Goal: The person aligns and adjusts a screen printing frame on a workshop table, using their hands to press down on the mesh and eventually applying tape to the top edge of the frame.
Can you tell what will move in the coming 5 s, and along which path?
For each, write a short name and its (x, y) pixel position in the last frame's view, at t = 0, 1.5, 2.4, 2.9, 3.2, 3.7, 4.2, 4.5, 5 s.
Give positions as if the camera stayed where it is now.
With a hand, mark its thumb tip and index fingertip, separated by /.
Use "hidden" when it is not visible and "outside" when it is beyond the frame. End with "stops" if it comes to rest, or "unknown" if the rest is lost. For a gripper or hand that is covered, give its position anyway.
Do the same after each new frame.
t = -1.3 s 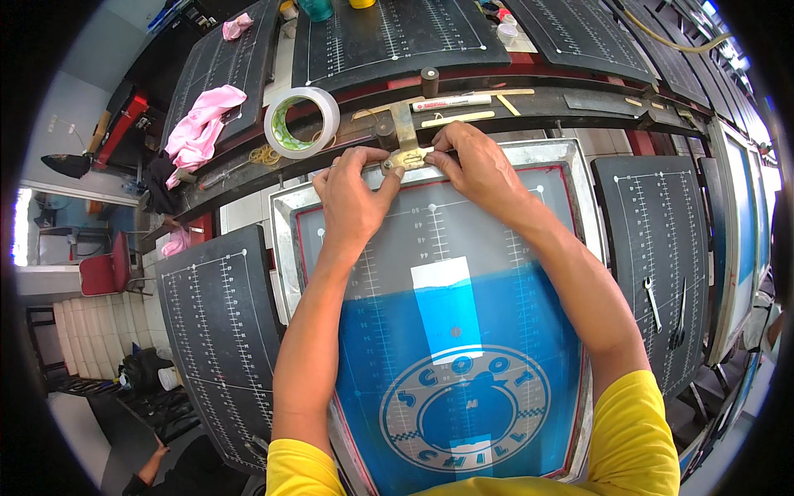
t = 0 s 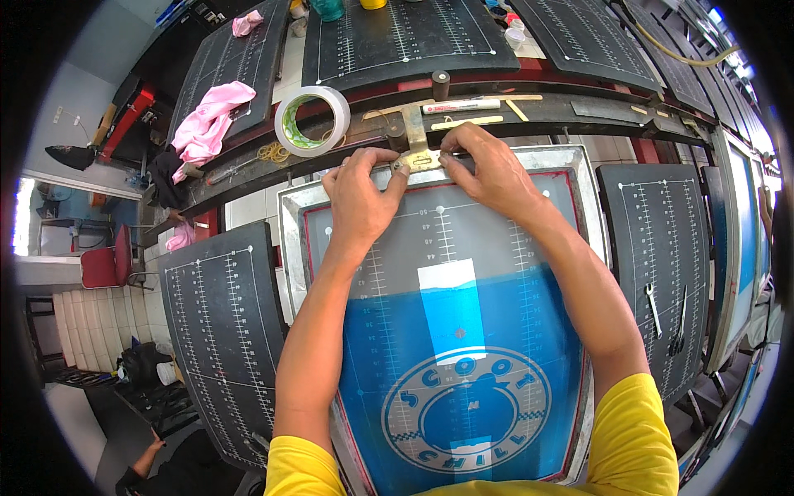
silver combination wrench: (654, 310) (663, 300) (476, 176) (418, 218) (445, 199) (426, 176) (417, 210) (484, 180) (478, 177)
left hand: (406, 169)/(393, 159) (416, 184)/(396, 155) (420, 186)/(399, 156) stops
right hand: (447, 159)/(454, 151) (665, 316)/(667, 320) (514, 180)/(511, 197) (422, 220)/(419, 227) (474, 208)/(465, 219) (469, 175)/(465, 188) (436, 225)/(430, 238) (514, 197)/(504, 207) (503, 192)/(493, 203)

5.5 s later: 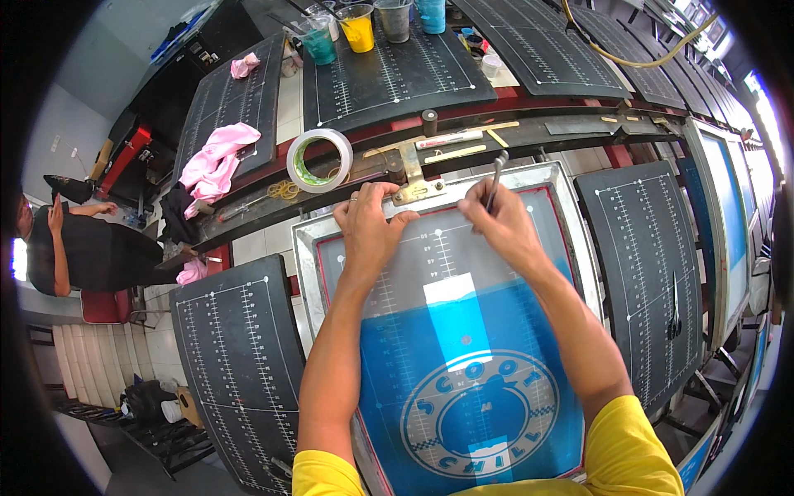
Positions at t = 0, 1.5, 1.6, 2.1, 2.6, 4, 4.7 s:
silver combination wrench: (494, 184) (428, 188) (443, 176) (469, 194) (436, 221) (430, 205) (400, 189)
left hand: (418, 216)/(394, 189) (417, 217)/(393, 189) (415, 217)/(393, 190) (417, 217)/(396, 190) (418, 214)/(395, 189) (389, 205)/(397, 190) (381, 207)/(389, 196)
right hand: (464, 202)/(464, 206) (447, 192)/(450, 179) (454, 188)/(460, 175) (484, 208)/(490, 196) (428, 225)/(437, 230) (434, 217)/(438, 214) (400, 200)/(414, 190)

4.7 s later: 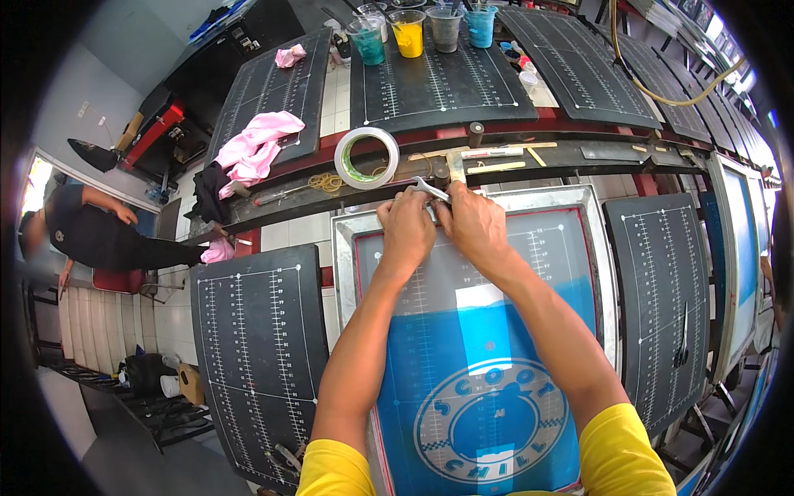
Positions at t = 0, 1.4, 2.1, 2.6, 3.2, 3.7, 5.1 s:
silver combination wrench: (440, 195) (441, 194) (439, 197) (481, 219) (468, 204) (446, 234) (486, 228)
left hand: (420, 210)/(429, 200) (418, 207)/(433, 194) (417, 209)/(432, 197) (433, 198)/(436, 195) (439, 196)/(436, 197) (432, 195)/(438, 199) (444, 214)/(440, 196)
right hand: (440, 205)/(454, 198) (442, 204)/(453, 199) (442, 207)/(450, 202) (490, 227)/(494, 221) (480, 205)/(479, 200) (443, 251)/(442, 259) (492, 237)/(475, 252)

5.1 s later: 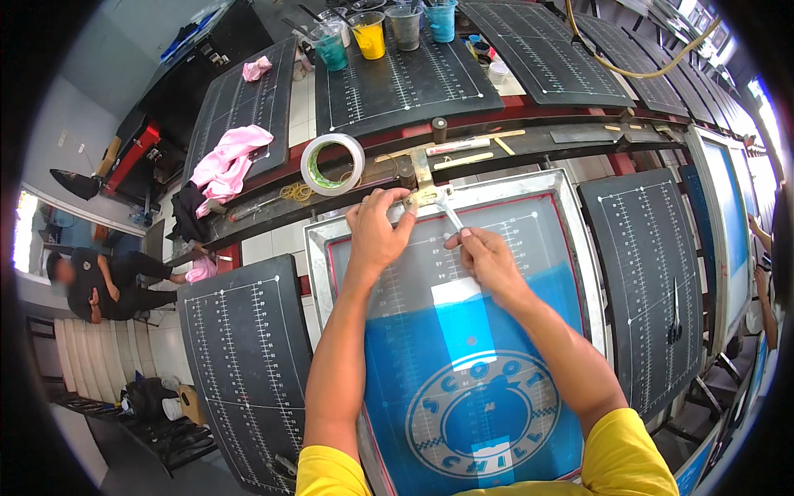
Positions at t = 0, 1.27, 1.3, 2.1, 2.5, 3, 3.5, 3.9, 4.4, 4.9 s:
silver combination wrench: (457, 223) (453, 221) (459, 217) (445, 219) (439, 224) (439, 198) (434, 192) (432, 220) (475, 209) (475, 211)
right hand: (463, 231)/(447, 248) (460, 226)/(452, 244) (468, 224)/(460, 242) (439, 226)/(430, 235) (449, 229)/(442, 247) (448, 197)/(454, 217) (441, 189)/(454, 202) (440, 219)/(435, 233) (485, 212)/(479, 234) (481, 207)/(475, 221)

